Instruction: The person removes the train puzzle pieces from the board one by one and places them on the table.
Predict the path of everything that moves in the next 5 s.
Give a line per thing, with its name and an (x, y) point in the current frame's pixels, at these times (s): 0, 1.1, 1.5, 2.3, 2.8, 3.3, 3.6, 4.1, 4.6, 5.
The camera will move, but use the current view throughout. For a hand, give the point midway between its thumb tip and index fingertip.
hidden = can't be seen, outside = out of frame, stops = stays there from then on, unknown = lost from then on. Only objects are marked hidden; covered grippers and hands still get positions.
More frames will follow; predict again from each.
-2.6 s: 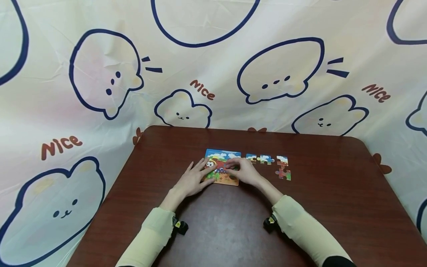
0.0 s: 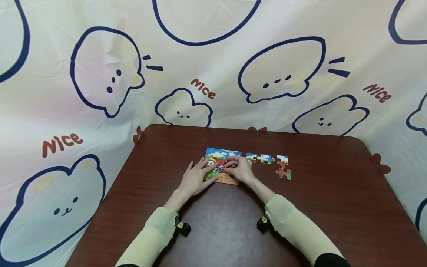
red puzzle piece with purple train wheels: (221, 166) (234, 168) (254, 170) (265, 171) stops
right hand: (220, 164) (235, 167) (254, 169) (264, 172) (267, 169) (256, 162) (242, 163) (217, 161) stops

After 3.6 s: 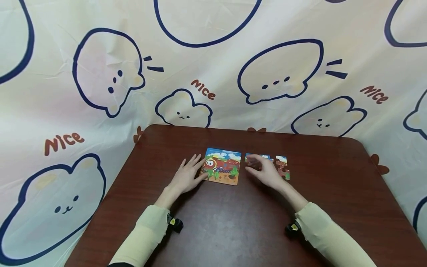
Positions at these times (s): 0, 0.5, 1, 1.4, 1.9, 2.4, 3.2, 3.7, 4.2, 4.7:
puzzle piece with the train's face: (210, 164) (210, 164) (210, 164) (210, 164) (210, 164) (211, 163) (211, 163) (211, 162) (211, 162) (228, 162)
right hand: (241, 163) (217, 161) (216, 161) (216, 160) (212, 163) (210, 165) (209, 164) (209, 164) (211, 160) (228, 162)

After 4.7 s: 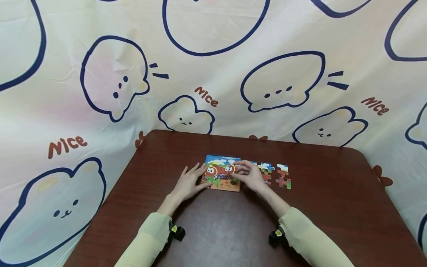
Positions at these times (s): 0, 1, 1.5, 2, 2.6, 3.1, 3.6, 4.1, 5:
puzzle piece with the train's face: (230, 170) (248, 178) stops
right hand: (229, 169) (247, 177) (250, 177) (251, 179) (245, 178) (231, 182) (228, 182) (228, 181) (225, 179)

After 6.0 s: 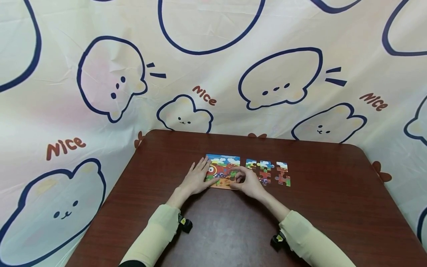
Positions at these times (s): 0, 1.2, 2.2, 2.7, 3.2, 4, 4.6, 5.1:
corner puzzle piece with cactus and brown rock: (234, 178) (268, 186) (283, 194) stops
right hand: (226, 177) (263, 185) (279, 193) (281, 189) (270, 177) (237, 172) (225, 175) (222, 177)

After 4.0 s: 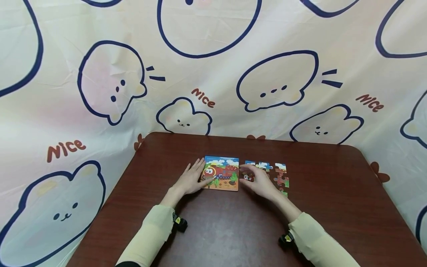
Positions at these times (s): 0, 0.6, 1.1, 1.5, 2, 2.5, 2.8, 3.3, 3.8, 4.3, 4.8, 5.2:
orange edge puzzle piece with small green plant: (222, 185) (222, 185) (222, 185) (222, 185) (220, 184) (219, 183) (220, 182) (220, 182) (226, 182) (245, 189) (259, 195) (262, 196)
right hand: (235, 173) (224, 177) (221, 179) (219, 180) (216, 182) (217, 182) (217, 182) (216, 180) (225, 180) (244, 187) (258, 193) (261, 195)

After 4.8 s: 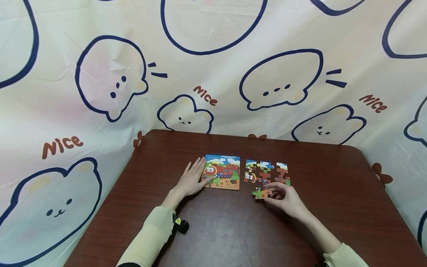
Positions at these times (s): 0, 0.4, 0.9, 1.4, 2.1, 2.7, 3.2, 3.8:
right hand: (260, 193) (263, 194) (264, 196) (265, 195) (250, 183) (223, 177) (215, 179) (212, 181)

